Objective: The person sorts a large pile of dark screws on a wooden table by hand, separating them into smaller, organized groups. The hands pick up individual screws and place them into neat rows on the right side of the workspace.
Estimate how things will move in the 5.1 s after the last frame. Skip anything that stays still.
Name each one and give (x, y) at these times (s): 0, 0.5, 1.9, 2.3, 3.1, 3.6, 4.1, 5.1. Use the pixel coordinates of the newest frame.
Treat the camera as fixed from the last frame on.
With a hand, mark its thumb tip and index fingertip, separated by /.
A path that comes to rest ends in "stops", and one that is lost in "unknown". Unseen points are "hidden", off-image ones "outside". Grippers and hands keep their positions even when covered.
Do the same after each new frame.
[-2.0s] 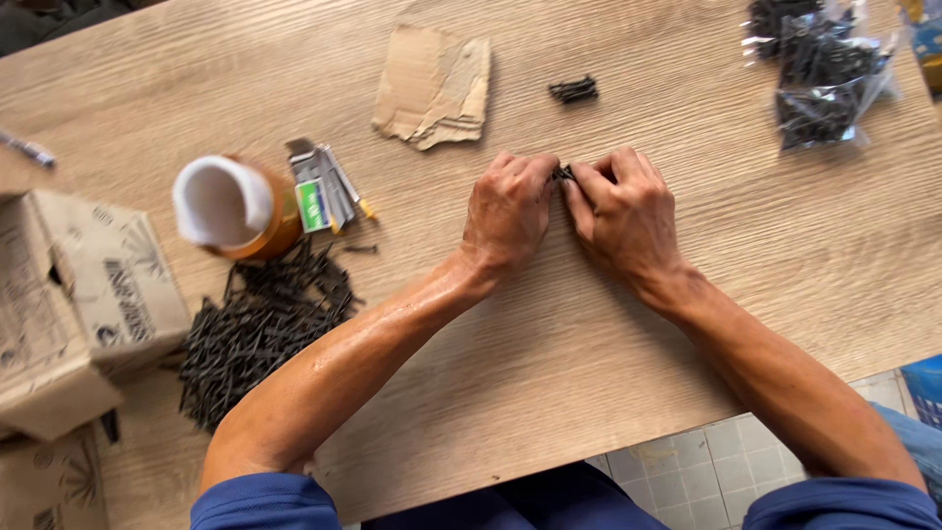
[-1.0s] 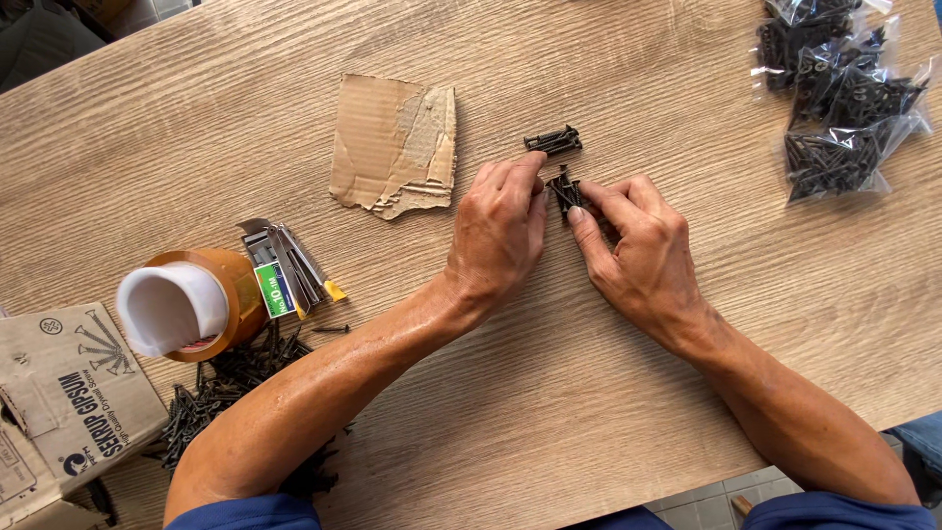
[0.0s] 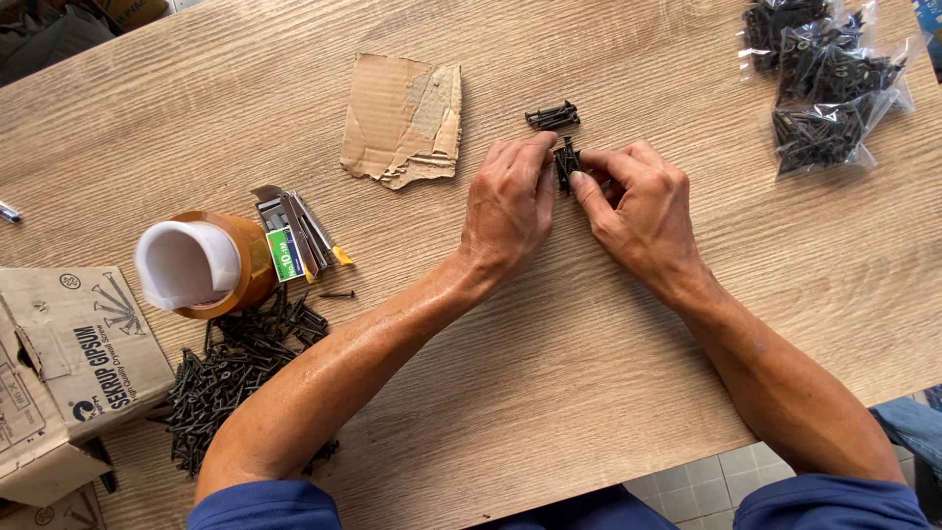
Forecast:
left hand: (548, 169)/(557, 133) (544, 186)/(557, 137) (482, 223)/(509, 185) (319, 389)/(318, 373) (313, 422)/(304, 419) (380, 418)/(378, 404) (398, 430)/(395, 437) (386, 430)/(391, 433)
right hand: (577, 171)/(579, 153) (595, 164)/(577, 148) (559, 199)/(548, 182) (396, 376)/(375, 362) (397, 391)/(392, 386) (476, 450)/(488, 443) (423, 401)/(435, 405) (454, 365)/(457, 360)

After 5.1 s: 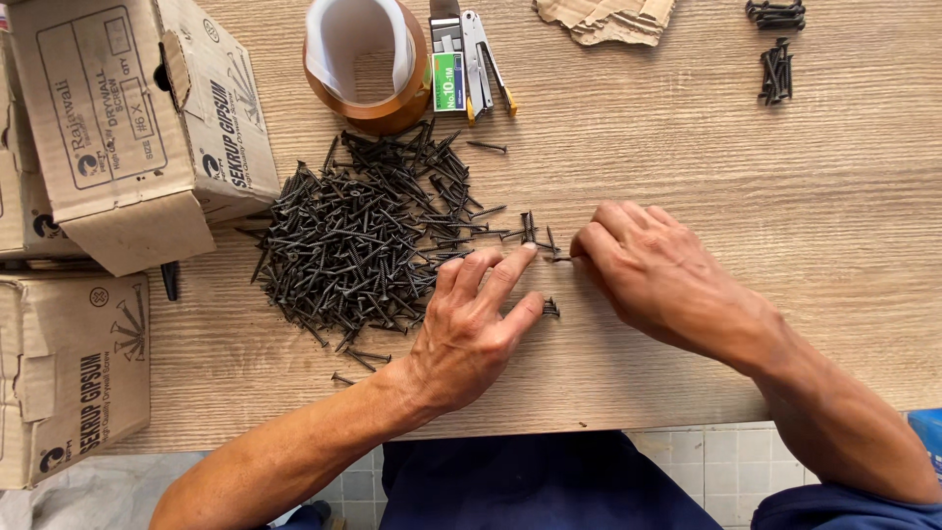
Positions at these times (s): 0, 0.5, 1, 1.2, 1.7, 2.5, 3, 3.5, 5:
bunch of dark screws: (549, 308) (552, 306) (552, 306) (554, 308) (547, 308) (547, 308) (547, 308) (547, 308) (620, 277)
left hand: (524, 297)/(532, 300) (534, 298)/(537, 301) (537, 305)/(536, 311) (535, 306)/(542, 307) (545, 297)/(534, 289) (512, 245)/(526, 239) (506, 244)/(526, 242) (517, 242)/(527, 241) (607, 286)/(598, 288)
right hand: (596, 256)/(598, 253) (550, 290)/(565, 284) (548, 264)/(547, 183) (531, 261)/(534, 209) (543, 225)/(530, 223) (583, 196)/(569, 198) (565, 266)/(553, 261) (557, 279)/(537, 278) (634, 288)/(621, 273)

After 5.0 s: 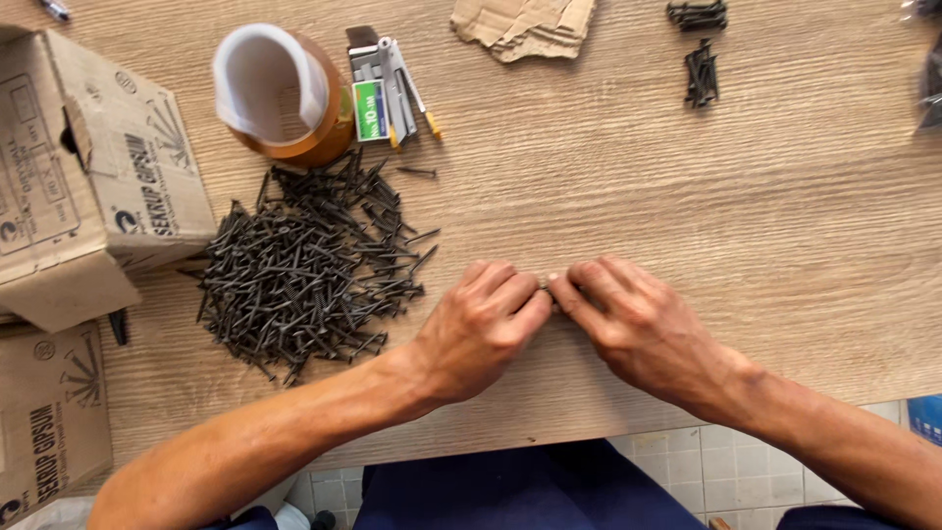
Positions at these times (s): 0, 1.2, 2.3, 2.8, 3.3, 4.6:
bunch of dark screws: (551, 296) (728, 140) (700, 159) stops
bunch of dark screws: hidden hidden hidden (431, 299) (473, 292) (464, 311)
left hand: (544, 304)/(537, 305) (699, 157)/(704, 143) (362, 316)/(377, 304) (376, 315)/(368, 319) (463, 301)/(448, 292) (456, 320)/(456, 312)
right hand: (571, 304)/(560, 288) (720, 161)/(722, 128) (446, 306)/(430, 296) (458, 298)/(439, 287) (490, 296)/(472, 290) (479, 313)/(477, 305)

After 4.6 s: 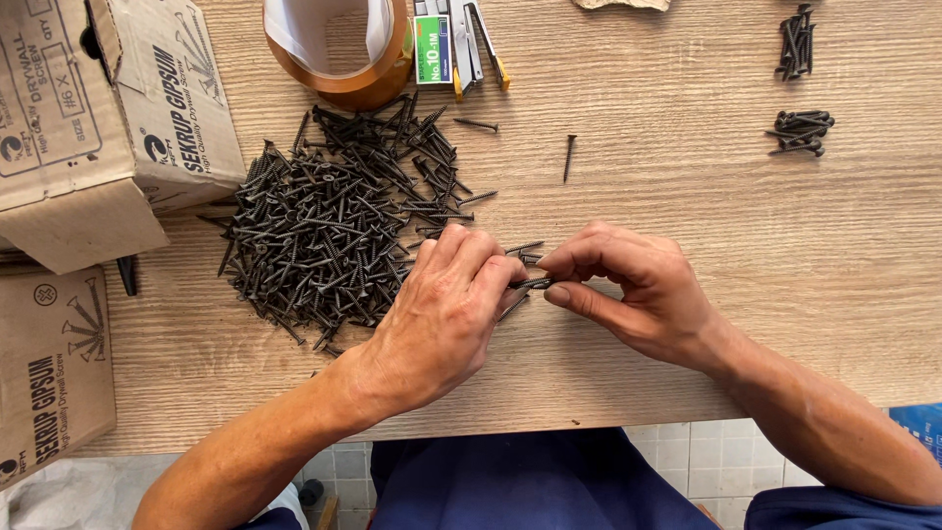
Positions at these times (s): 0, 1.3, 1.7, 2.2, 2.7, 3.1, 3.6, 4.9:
bunch of dark screws: (530, 280) (532, 271) (543, 266) (546, 267) (535, 285) (520, 316) hidden (558, 282)
left hand: (518, 289)/(519, 281) (518, 265)/(521, 260) (542, 290)/(543, 278) (545, 287)/(545, 275) (533, 307)/(531, 316) (521, 336)/(485, 346) (532, 331)/(530, 329) (570, 297)/(536, 287)
right hand: (549, 283)/(547, 273) (543, 308)/(546, 288) (553, 279)/(555, 245) (548, 272)/(553, 249) (573, 285)/(566, 276) (571, 300)/(520, 302) (573, 321)/(530, 302) (576, 283)/(567, 269)

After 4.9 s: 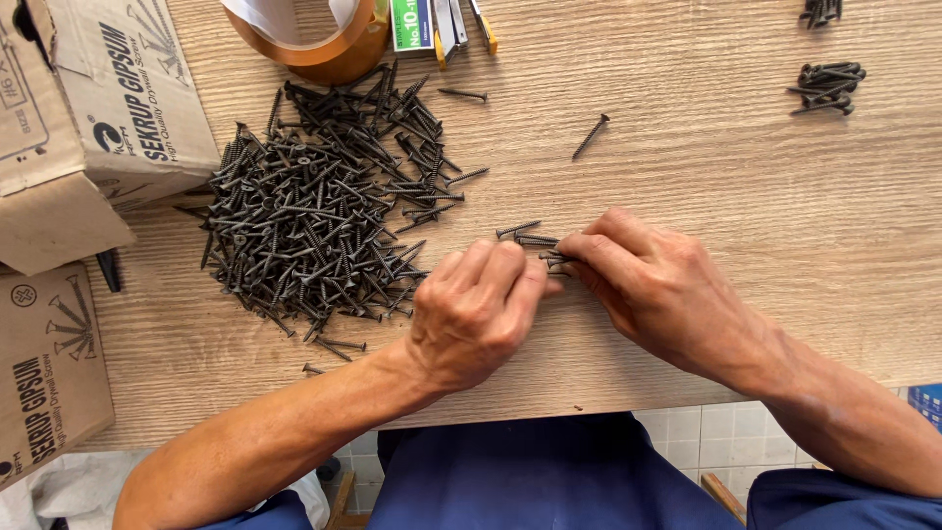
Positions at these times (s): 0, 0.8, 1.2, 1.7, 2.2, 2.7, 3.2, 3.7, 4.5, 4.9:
bunch of dark screws: (555, 264) (575, 265) (571, 268) (578, 273) (580, 272) (582, 272) (582, 272) (582, 272) (572, 255) (698, 239)
left hand: (567, 281)/(531, 270) (545, 289)/(519, 259) (542, 273)/(558, 264) (546, 279)/(515, 255) (504, 285)/(470, 274) (494, 206)/(476, 227) (496, 223)/(527, 207) (556, 232)/(550, 207) (562, 258)/(570, 237) (655, 235)/(684, 225)
right hand: (575, 264)/(564, 249) (600, 274)/(583, 249) (597, 275)/(581, 267) (588, 280)/(585, 255) (532, 253)/(522, 226) (566, 225)/(565, 224) (551, 237)/(538, 208) (578, 246)/(578, 217) (611, 255)/(599, 256) (701, 253)/(705, 228)

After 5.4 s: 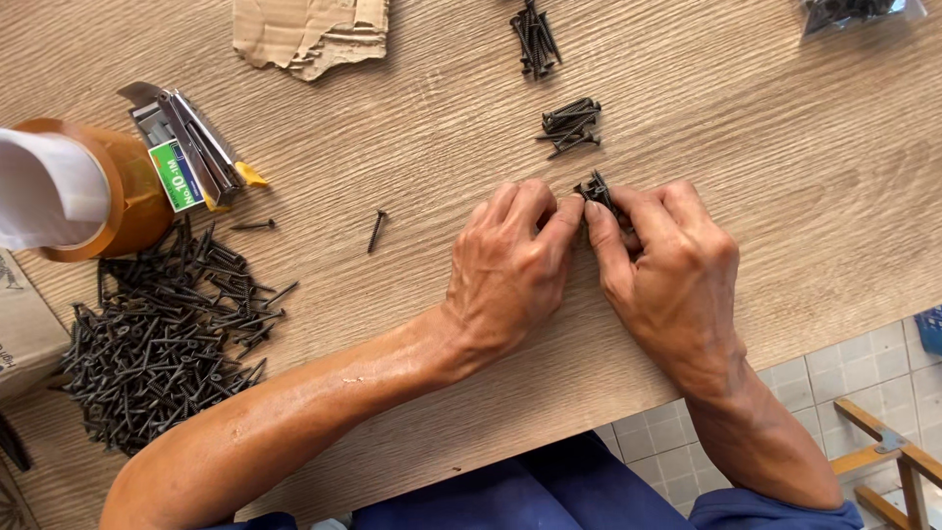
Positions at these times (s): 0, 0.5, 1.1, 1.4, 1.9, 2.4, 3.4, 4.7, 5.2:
torn cardboard piece: (311, 28) (311, 28) (311, 28) (311, 28) (65, 31) outside hidden hidden hidden
single dark screw: (377, 231) (377, 231) (377, 231) (377, 231) (377, 231) (337, 323) (315, 384) hidden hidden
left hand: (570, 222)/(575, 199) (561, 221)/(577, 199) (551, 223)/(569, 204) (454, 118)/(438, 74) outside (233, 293)/(221, 275) (303, 378)/(254, 363) (304, 380)/(321, 383) (302, 387)/(325, 384)
right hand: (595, 207)/(605, 195) (612, 209)/(605, 188) (622, 195)/(614, 190) (647, 192)/(633, 190) (445, 271)/(438, 266) (358, 302)/(354, 300) (304, 307)/(310, 311) (396, 310)/(376, 310) (384, 315)/(358, 308)

